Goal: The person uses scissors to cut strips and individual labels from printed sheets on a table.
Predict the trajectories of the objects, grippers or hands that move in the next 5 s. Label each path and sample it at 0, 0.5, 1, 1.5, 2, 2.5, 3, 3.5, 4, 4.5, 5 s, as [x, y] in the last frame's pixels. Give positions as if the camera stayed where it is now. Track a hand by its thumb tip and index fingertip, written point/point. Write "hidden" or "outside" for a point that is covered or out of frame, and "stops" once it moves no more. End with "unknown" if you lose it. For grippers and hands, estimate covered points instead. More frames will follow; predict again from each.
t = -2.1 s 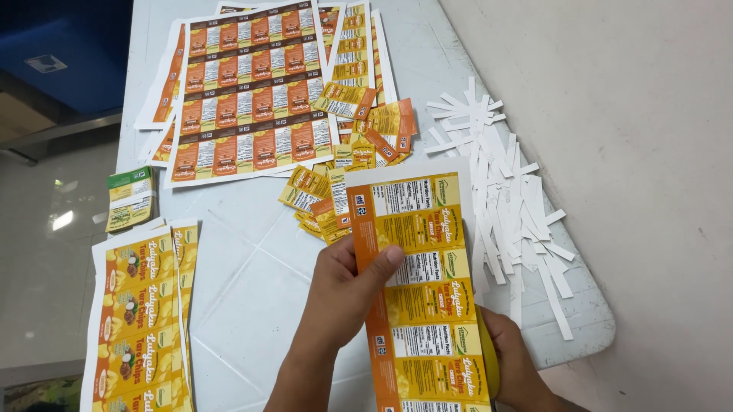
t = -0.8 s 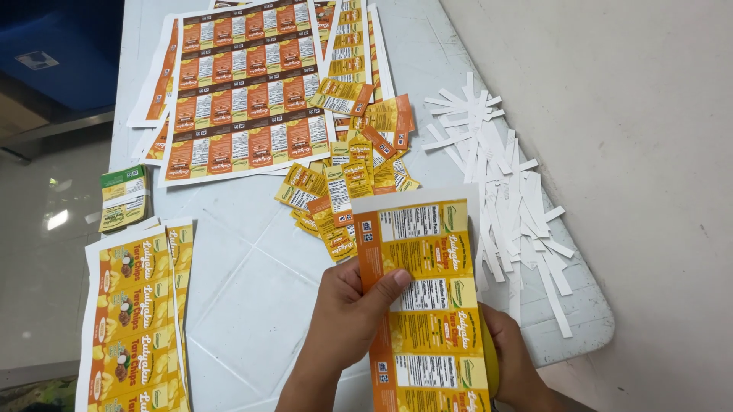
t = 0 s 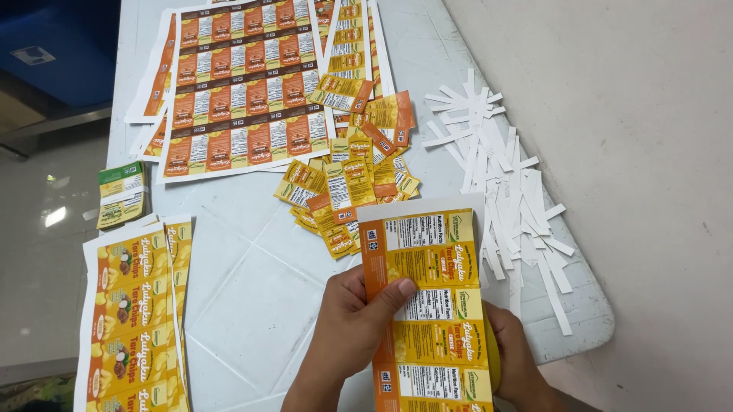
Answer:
yellow-handled scissors: [493, 343] [492, 311] [493, 229] [494, 183] [532, 176] [534, 214] [501, 278] [507, 270] [502, 271] stops
yellow and orange label strip: [429, 326] [431, 311] [441, 248] [423, 250] [407, 237] [372, 217] [319, 182] [330, 198] stops
left hand: [412, 283]/[420, 270] [416, 260]/[423, 250] [434, 177]/[431, 174] [422, 180]/[418, 176] [385, 210]/[406, 206] [397, 230]/[384, 214] [370, 193]/[336, 170] [385, 209]/[357, 187] [381, 212]/[352, 189] stops
right hand: [459, 324]/[445, 325] [459, 291]/[448, 295] [461, 223]/[460, 233] [482, 176]/[470, 211] [471, 191]/[486, 183] [461, 226]/[475, 210] [522, 314]/[471, 298] [519, 304]/[478, 292] [515, 306]/[476, 293] [504, 306]/[479, 296] [488, 304]/[481, 299]

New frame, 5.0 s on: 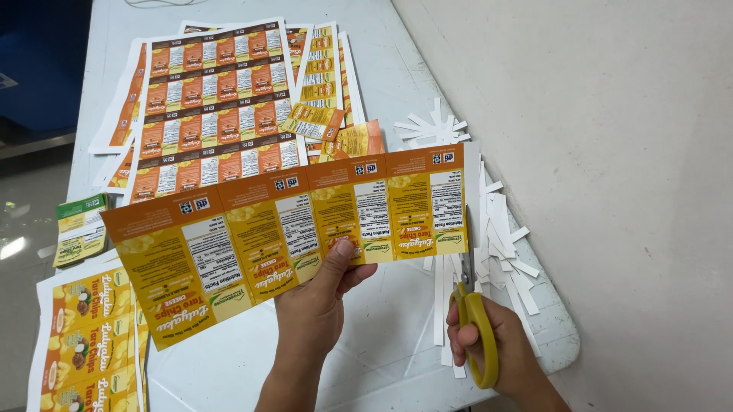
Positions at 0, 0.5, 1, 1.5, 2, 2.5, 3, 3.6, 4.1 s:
yellow and orange label strip: [295, 229] [310, 244] [306, 251] [308, 253] [317, 269] [316, 268] [315, 272] [311, 276] [305, 279]
left hand: [347, 246]/[315, 220] [351, 258]/[323, 232] [351, 266]/[321, 242] [350, 268]/[315, 244] [358, 283]/[332, 258] [357, 283]/[332, 257] [356, 282]/[330, 258] stops
right hand: [458, 330]/[452, 324] [479, 336]/[449, 326] [470, 334]/[450, 327] [454, 328]/[450, 329] [472, 329]/[446, 322] [461, 324]/[448, 323] [479, 336]/[445, 326] [474, 332]/[448, 327] [474, 338]/[446, 329]

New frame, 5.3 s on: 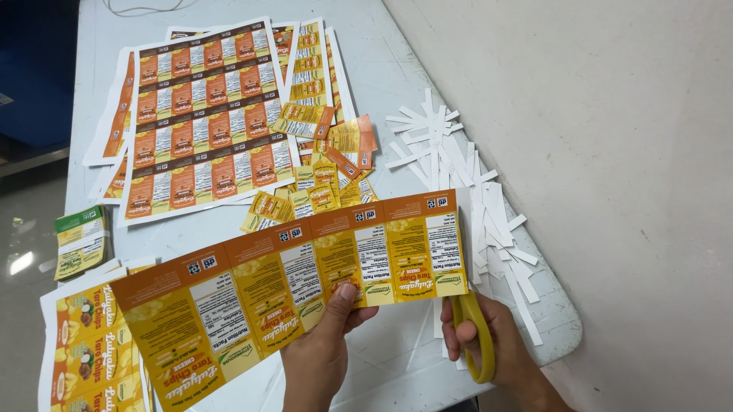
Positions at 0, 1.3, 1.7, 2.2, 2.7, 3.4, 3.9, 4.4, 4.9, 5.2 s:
yellow-handled scissors: [468, 303] [473, 312] [473, 311] [475, 301] [481, 267] [409, 230] [355, 318] [347, 316] stops
yellow and orange label strip: [300, 286] [307, 292] [307, 293] [326, 272] [294, 264] [262, 267] [207, 260] [225, 273] stops
left hand: [350, 286]/[324, 271] [354, 293]/[327, 279] [356, 294]/[330, 280] [361, 282]/[339, 262] [318, 279]/[301, 251] [240, 302]/[246, 287] [216, 285]/[223, 268] [234, 300]/[246, 286] [234, 303]/[246, 289] [232, 305]/[242, 290]
right hand: [466, 331]/[445, 321] [464, 326]/[445, 315] [459, 323]/[445, 309] [449, 297]/[444, 303] [495, 282]/[452, 290] [384, 263]/[391, 257] [359, 360]/[351, 340] [348, 357]/[343, 340] stops

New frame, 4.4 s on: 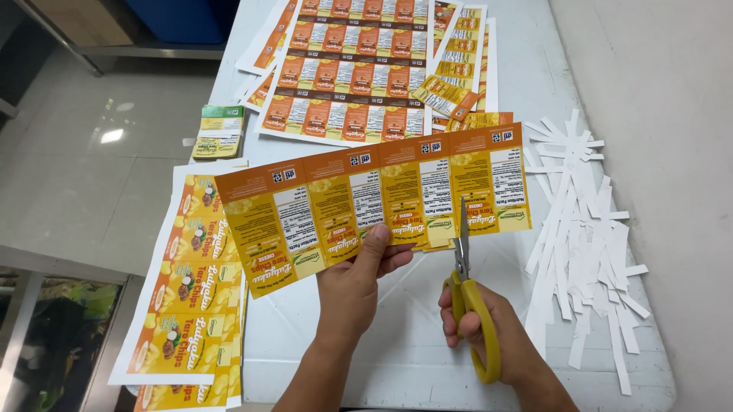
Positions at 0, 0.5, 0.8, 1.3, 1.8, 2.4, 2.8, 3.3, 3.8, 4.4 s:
yellow and orange label strip: [378, 201] [376, 204] [375, 204] [375, 205] [374, 207] [375, 207] [375, 207] [376, 205] [382, 213] [391, 230]
left hand: [384, 229]/[385, 221] [383, 231]/[385, 224] [382, 232]/[382, 224] [382, 232]/[379, 223] [382, 233]/[379, 224] [383, 233]/[383, 225] [384, 233]/[382, 225] [384, 234]/[384, 227] [387, 240]/[394, 236] [395, 254]/[395, 245]
right hand: [472, 321]/[440, 307] [473, 323]/[438, 309] [472, 324]/[437, 309] [472, 325]/[437, 310] [471, 324]/[437, 310] [470, 324]/[439, 311] [461, 323]/[443, 314] [454, 316]/[446, 316] [468, 321]/[445, 316] [467, 318]/[449, 312]

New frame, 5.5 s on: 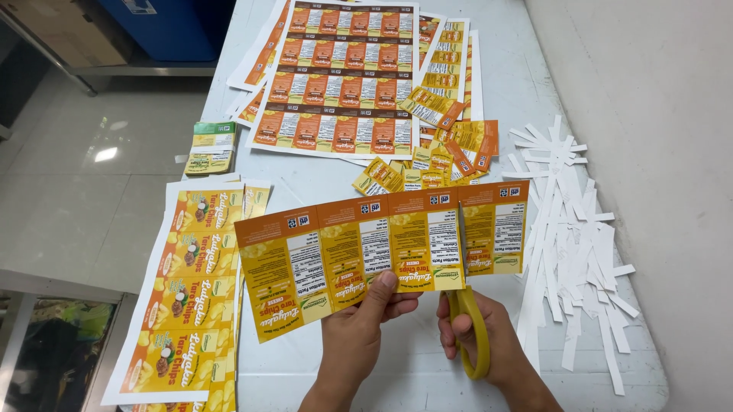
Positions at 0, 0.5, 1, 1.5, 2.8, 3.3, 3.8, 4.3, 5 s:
yellow-handled scissors: [464, 300] [459, 293] [440, 269] [427, 280] [427, 327] [431, 313] stops
yellow and orange label strip: [387, 252] [378, 253] [340, 251] [286, 267] [342, 218] [370, 230] stops
left hand: [390, 275]/[393, 268] [384, 277]/[386, 268] [371, 267]/[367, 257] [332, 275]/[322, 264] [356, 245]/[357, 235] [376, 254]/[376, 244] [380, 256]/[379, 248] stops
right hand: [463, 322]/[440, 318] [453, 302]/[435, 311] [420, 275]/[424, 297] [457, 270]/[403, 324] [419, 361]/[408, 348] [440, 350]/[412, 338] [439, 349]/[410, 335] [436, 349]/[410, 337] [432, 346]/[417, 340]

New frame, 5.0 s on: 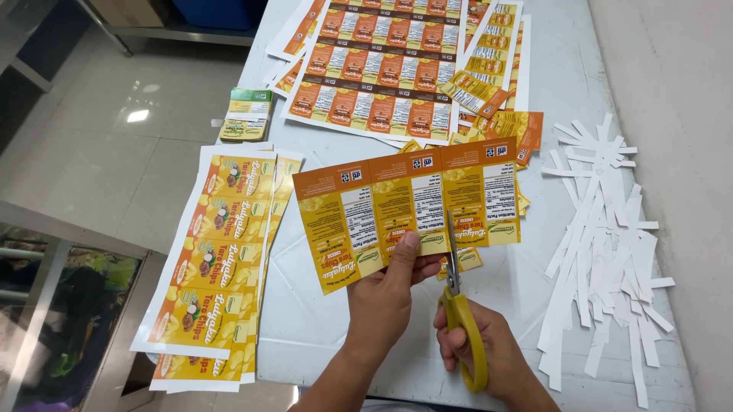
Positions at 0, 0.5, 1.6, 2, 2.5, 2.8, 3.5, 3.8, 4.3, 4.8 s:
yellow-handled scissors: [456, 298] [457, 298] [462, 299] [466, 300] [465, 300] [467, 300] [458, 286] [451, 273] [461, 261] [463, 310]
yellow and orange label strip: [409, 209] [408, 210] [419, 228] [426, 244] [426, 244] [429, 249] [415, 246] [410, 234] [379, 265] [396, 177]
left hand: [414, 236]/[416, 229] [414, 237]/[412, 225] [423, 254]/[422, 244] [428, 269]/[424, 256] [429, 269]/[426, 257] [428, 271]/[428, 260] [421, 269]/[418, 255] [416, 258]/[413, 247] [401, 287]/[393, 267] [390, 215]/[390, 202]
right hand: [454, 333]/[436, 327] [452, 335]/[439, 330] [462, 334]/[440, 326] [470, 332]/[439, 324] [468, 332]/[441, 324] [471, 330]/[440, 323] [460, 308]/[435, 313] [446, 287]/[434, 304] [423, 294]/[437, 287] [486, 352]/[435, 334]

